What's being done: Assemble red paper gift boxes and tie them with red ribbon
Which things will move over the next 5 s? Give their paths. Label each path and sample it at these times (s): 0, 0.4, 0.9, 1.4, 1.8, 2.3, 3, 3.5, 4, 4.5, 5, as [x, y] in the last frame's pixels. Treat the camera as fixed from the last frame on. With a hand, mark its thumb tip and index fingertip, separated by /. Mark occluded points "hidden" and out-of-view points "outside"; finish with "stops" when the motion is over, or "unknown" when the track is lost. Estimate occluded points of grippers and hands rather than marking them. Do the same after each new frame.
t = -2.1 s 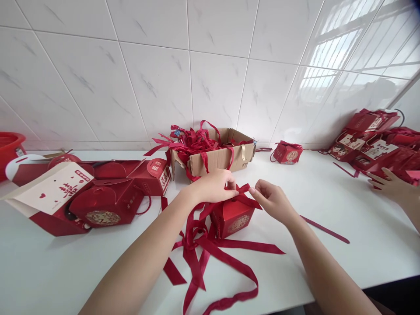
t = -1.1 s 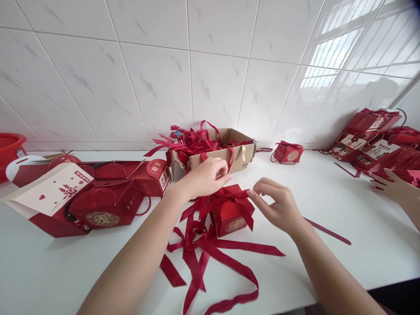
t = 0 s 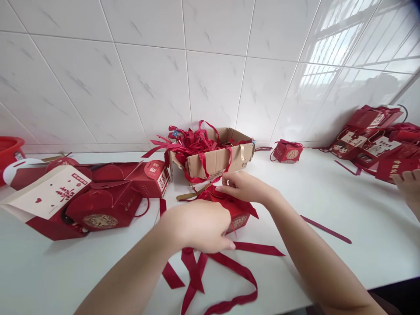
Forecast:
red hexagonal gift box with gold emblem: [236, 216] [230, 215] [230, 214] [229, 214] [229, 214] [229, 214] [228, 214] [228, 213] stops
red satin ribbon bow: [220, 195] [228, 197] [229, 196] [228, 193] [229, 192] [230, 190] [233, 191] [233, 189] [227, 189] stops
left hand: [228, 240]/[210, 242] [212, 189]/[212, 184] [224, 194]/[215, 194] [226, 192]/[215, 194] [231, 188]/[211, 191] [234, 192]/[213, 188] [233, 196]/[212, 186] [232, 193]/[210, 186] [227, 185]/[206, 185] [227, 179]/[221, 185] [227, 187]/[212, 187]
right hand: [218, 187]/[229, 191] [243, 197]/[243, 188] [243, 190]/[242, 187] [239, 187]/[239, 187] [242, 188]/[237, 181] [236, 187]/[238, 188] [243, 186]/[243, 185] [246, 185]/[244, 182] [245, 190]/[238, 183] [246, 194]/[226, 194] [247, 194]/[226, 193]

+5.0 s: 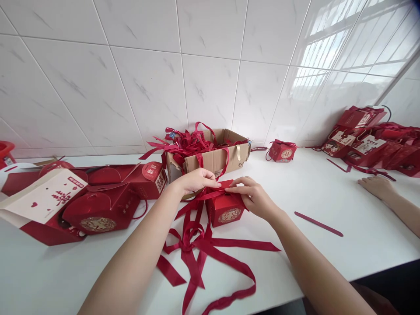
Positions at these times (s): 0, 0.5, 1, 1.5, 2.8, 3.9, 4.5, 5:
red hexagonal gift box with gold emblem: [226, 209] [227, 209] [227, 209] [228, 210] [235, 200] [228, 209] stops
left hand: [224, 187]/[210, 186] [223, 186]/[212, 185] [221, 192]/[210, 192] [217, 194]/[206, 198] [242, 203]/[242, 203] [219, 216]/[227, 215] [217, 216]/[226, 218] [219, 218]/[228, 220]
right hand: [244, 192]/[224, 192] [246, 193]/[226, 193] [235, 180]/[226, 172] [218, 185]/[223, 190] [241, 195]/[246, 193] [221, 196]/[218, 184] stops

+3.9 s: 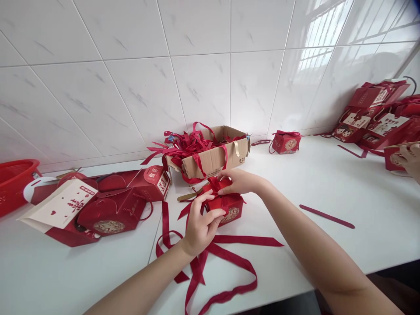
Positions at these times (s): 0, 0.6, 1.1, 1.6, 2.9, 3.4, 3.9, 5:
red hexagonal gift box with gold emblem: [226, 207] [226, 206] [225, 206] [223, 206] [223, 206] [253, 173] [292, 153] [290, 152]
red satin ribbon bow: [216, 186] [216, 187] [215, 188] [220, 190] [220, 190] [256, 162] [295, 143] [289, 140]
left hand: [216, 214]/[224, 213] [214, 214]/[223, 216] [216, 217]/[224, 217] [189, 197]/[190, 185] [200, 203]/[193, 189] [203, 203]/[194, 190] [203, 200]/[196, 189] [197, 199]/[194, 190]
right hand: [218, 194]/[216, 182] [218, 194]/[216, 182] [218, 193]/[216, 182] [235, 177]/[230, 171] [269, 175]/[279, 183] [251, 182]/[258, 162] [294, 161]/[302, 158] [227, 209]/[220, 200]

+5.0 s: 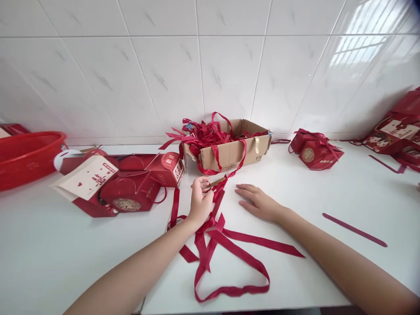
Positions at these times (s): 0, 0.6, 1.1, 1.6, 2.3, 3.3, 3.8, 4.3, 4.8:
flat cream and red gift box with cartoon couple: [89, 179] [90, 177] [152, 202] [215, 203] [223, 211] [265, 169] stops
dark red handle strap: hidden hidden hidden hidden hidden [209, 183] [235, 202] stops
left hand: [211, 191]/[209, 181] [98, 183]/[78, 185] [161, 227]/[152, 250] [196, 220]/[199, 216] [195, 227]/[206, 220] [211, 181]/[212, 182] [239, 202]/[239, 205] stops
right hand: [241, 205]/[232, 195] [243, 204]/[235, 195] [243, 203]/[235, 195] [247, 221]/[247, 196] [253, 223]/[243, 224] [279, 186]/[282, 175] [241, 206]/[239, 198] [241, 202]/[240, 198] [242, 206]/[242, 201]

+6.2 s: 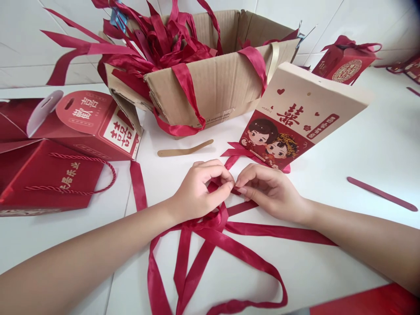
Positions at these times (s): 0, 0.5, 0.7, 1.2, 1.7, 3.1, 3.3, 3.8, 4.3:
flat cream and red gift box with cartoon couple: [295, 119] [295, 119] [295, 119] [295, 119] [285, 129] [256, 213] [258, 218] [259, 250] [267, 223]
dark red handle strap: [226, 186] [226, 187] [226, 187] [238, 164] hidden hidden hidden [285, 273] [285, 226]
left hand: [230, 182]/[232, 190] [233, 182]/[233, 191] [233, 183]/[233, 192] [226, 166]/[225, 154] [223, 168]/[217, 149] [236, 209]/[235, 203] [236, 215]/[243, 217] unknown
right hand: [242, 190]/[239, 190] [242, 191]/[239, 194] [242, 190]/[238, 195] [266, 172]/[262, 174] [311, 129]/[312, 128] [274, 195]/[277, 203] [275, 198]/[280, 206] [294, 222]/[313, 231] [298, 198]/[321, 200]

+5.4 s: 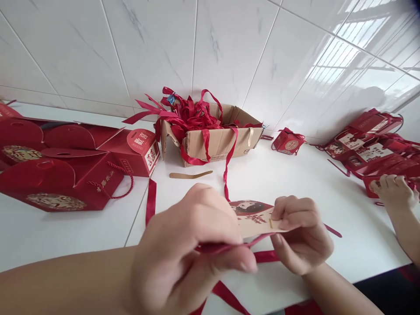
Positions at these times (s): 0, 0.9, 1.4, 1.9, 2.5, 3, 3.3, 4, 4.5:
flat cream and red gift box with cartoon couple: [255, 219] [247, 218] [252, 219] [249, 217] [248, 216] [246, 217] [244, 217] [245, 219] [249, 221]
dark red handle strap: [233, 246] [256, 252] [248, 233] [247, 233] [252, 242] [250, 236] [248, 234] [252, 248] [254, 254]
left hand: [251, 253]/[254, 257] [247, 243]/[275, 240] [250, 229]/[274, 214] [258, 230]/[276, 221] [260, 236]/[277, 231] [258, 230]/[282, 228] [257, 228]/[276, 236] [253, 246]/[270, 241] [250, 243]/[269, 244]
right hand: [273, 229]/[280, 230] [262, 237]/[269, 236] [264, 235]/[270, 237] [263, 235]/[270, 236] [263, 237]/[268, 237] [263, 235]/[268, 236] [265, 232]/[266, 237] [264, 233]/[267, 229] [266, 239]/[264, 232]

